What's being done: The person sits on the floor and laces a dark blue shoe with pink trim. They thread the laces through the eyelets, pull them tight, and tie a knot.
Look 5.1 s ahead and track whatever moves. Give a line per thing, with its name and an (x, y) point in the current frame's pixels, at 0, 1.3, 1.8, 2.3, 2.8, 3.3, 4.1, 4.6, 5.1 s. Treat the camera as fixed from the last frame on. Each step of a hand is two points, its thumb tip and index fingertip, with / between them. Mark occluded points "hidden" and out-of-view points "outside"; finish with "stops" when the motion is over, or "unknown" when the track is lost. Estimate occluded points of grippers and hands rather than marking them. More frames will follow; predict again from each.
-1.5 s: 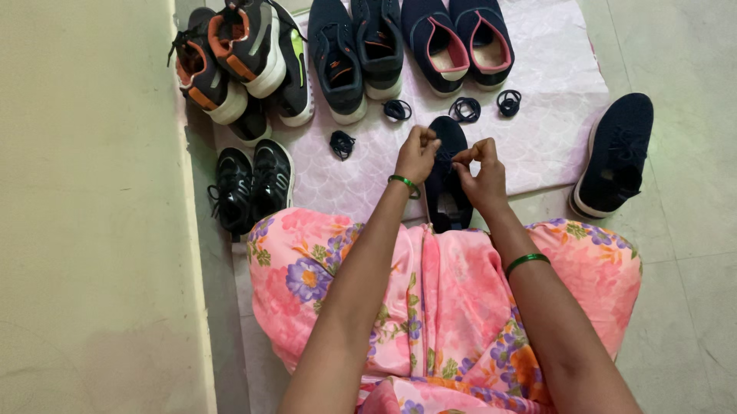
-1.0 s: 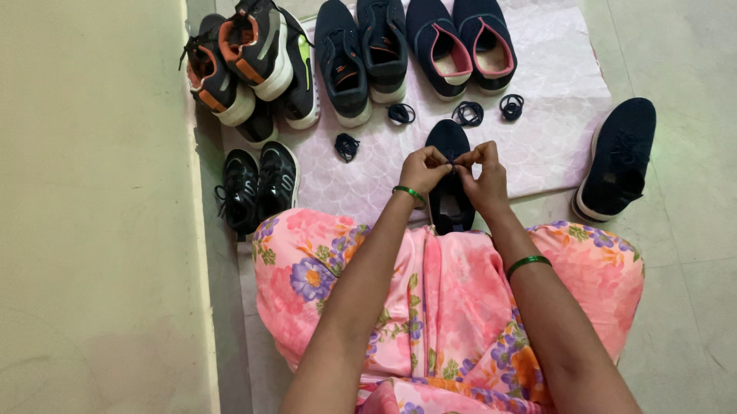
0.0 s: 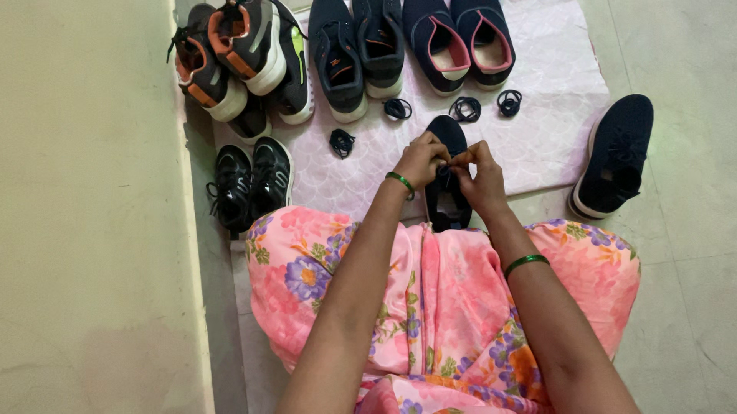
left hand: (441, 163)/(447, 160) (447, 164)/(443, 163) (446, 165)/(445, 164) (443, 160)/(439, 161) (455, 171)/(446, 157) stops
right hand: (454, 167)/(468, 157) (453, 167)/(470, 150) (458, 175)/(467, 170) (463, 174)/(466, 171) (461, 160)/(463, 162) (459, 164)/(460, 153) (467, 174)/(468, 174) (460, 183)/(466, 178) (453, 182)/(461, 180)

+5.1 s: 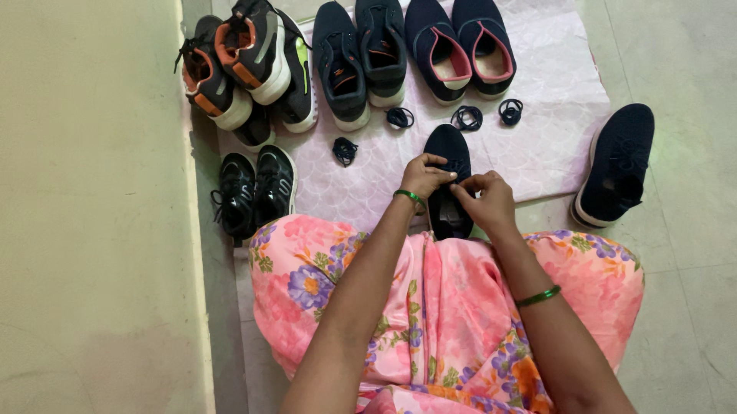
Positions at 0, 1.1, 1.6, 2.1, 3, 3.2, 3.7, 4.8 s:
right hand: (455, 189)/(463, 188) (472, 181)/(473, 176) (457, 188)/(463, 182) (457, 193)/(462, 186) (462, 182)/(462, 184) (465, 188)/(468, 188) (456, 193)/(469, 197) (458, 191)/(460, 187)

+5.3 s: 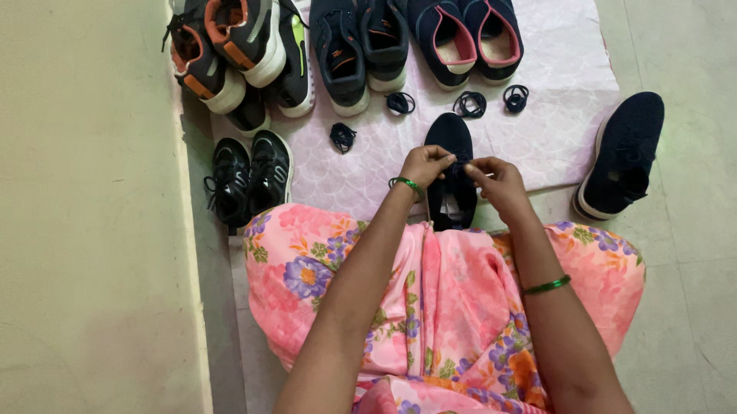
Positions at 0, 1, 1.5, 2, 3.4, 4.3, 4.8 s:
left hand: (455, 158)/(453, 159) (459, 164)/(459, 161) (459, 150)/(457, 164) (454, 174)/(456, 165) (457, 170)/(458, 160) stops
right hand: (470, 170)/(470, 169) (463, 166)/(460, 153) (469, 154)/(468, 163) (468, 153)/(469, 161) (466, 167)/(466, 172) (478, 160)/(472, 169) (456, 177)/(458, 183)

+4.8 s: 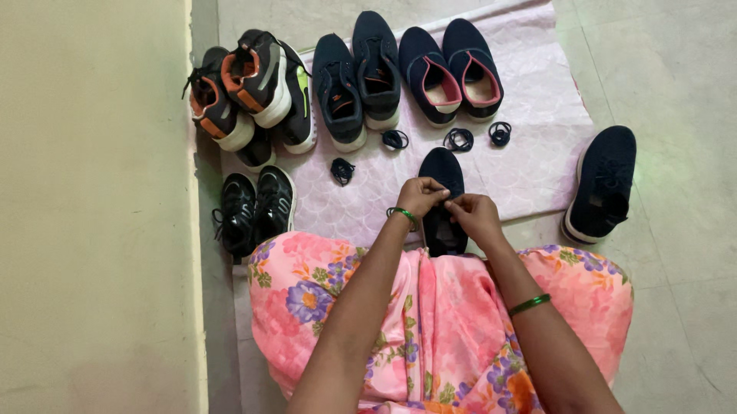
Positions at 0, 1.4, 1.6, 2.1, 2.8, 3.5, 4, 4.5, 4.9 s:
left hand: (448, 193)/(444, 192) (438, 182)/(437, 182) (444, 191)/(439, 179) (446, 193)/(443, 180) (441, 186)/(444, 185) (436, 180)/(438, 182) (438, 182)/(438, 182) (436, 182)/(436, 181) (444, 187)/(439, 184)
right hand: (446, 204)/(449, 210) (464, 195)/(463, 193) (452, 204)/(456, 203) (457, 197)/(458, 176) (456, 181)/(458, 184) (467, 174)/(465, 170) (445, 194)/(445, 192) stops

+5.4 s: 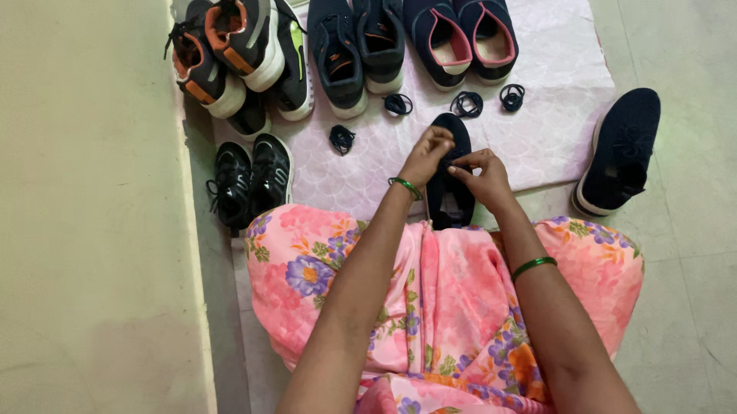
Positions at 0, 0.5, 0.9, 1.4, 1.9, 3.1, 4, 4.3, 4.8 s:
navy knit lace-up sneaker: (449, 170) (453, 171) (452, 168) (451, 167) (448, 167) (452, 169) (455, 200) (481, 183) (585, 133)
left hand: (448, 144)/(449, 138) (455, 155)/(453, 154) (456, 166)/(451, 159) (461, 167)/(448, 159) (451, 151)/(445, 155) (450, 142)/(453, 142) (439, 218)/(423, 183) (450, 190)/(434, 169) (450, 174)/(434, 153)
right hand: (452, 173)/(456, 165) (462, 161)/(462, 158) (462, 156)/(465, 157) (462, 153)/(464, 149) (475, 153)/(476, 150) (461, 171)/(464, 165) (447, 248)/(451, 246) (465, 225)/(463, 221) (551, 166)/(548, 158)

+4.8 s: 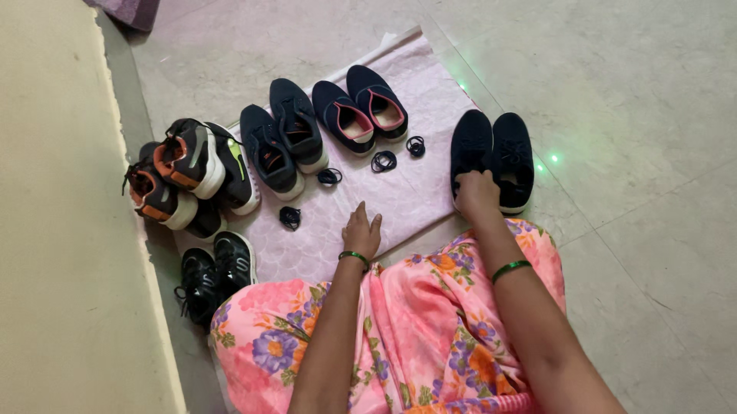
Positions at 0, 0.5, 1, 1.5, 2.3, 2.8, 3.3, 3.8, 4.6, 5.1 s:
navy knit lace-up sneaker: (471, 155) (474, 156) (471, 153) (425, 70) (396, 68) stops
navy knit lace-up sneaker: (512, 161) (519, 151) (515, 153) (461, 56) (430, 54) stops
dark blue shoe with pink trim: (378, 102) (378, 102) (378, 102) (378, 102) (378, 102) (324, 71) (327, 173) (344, 218) (346, 211) (347, 210)
coiled dark shoelace: (416, 147) (416, 147) (416, 147) (416, 147) (416, 147) (416, 147) (416, 147) (416, 147) (332, 151) (222, 204)
left hand: (380, 217)/(361, 202) (391, 229)/(370, 201) (399, 253)/(382, 208) (398, 253)/(381, 208) (396, 250)/(379, 203) (397, 253)/(380, 205) (365, 214)/(349, 197) (358, 221)/(344, 206) (335, 197)/(335, 191) (362, 207)/(358, 190)
right hand: (461, 188)/(456, 181) (468, 198)/(490, 175) (480, 176)/(495, 167) (447, 81)/(457, 68) (397, 126)/(388, 100) (397, 116)/(395, 114) (398, 212)/(392, 210) (375, 244)/(378, 244) (406, 148)/(406, 141) (370, 189)/(370, 181)

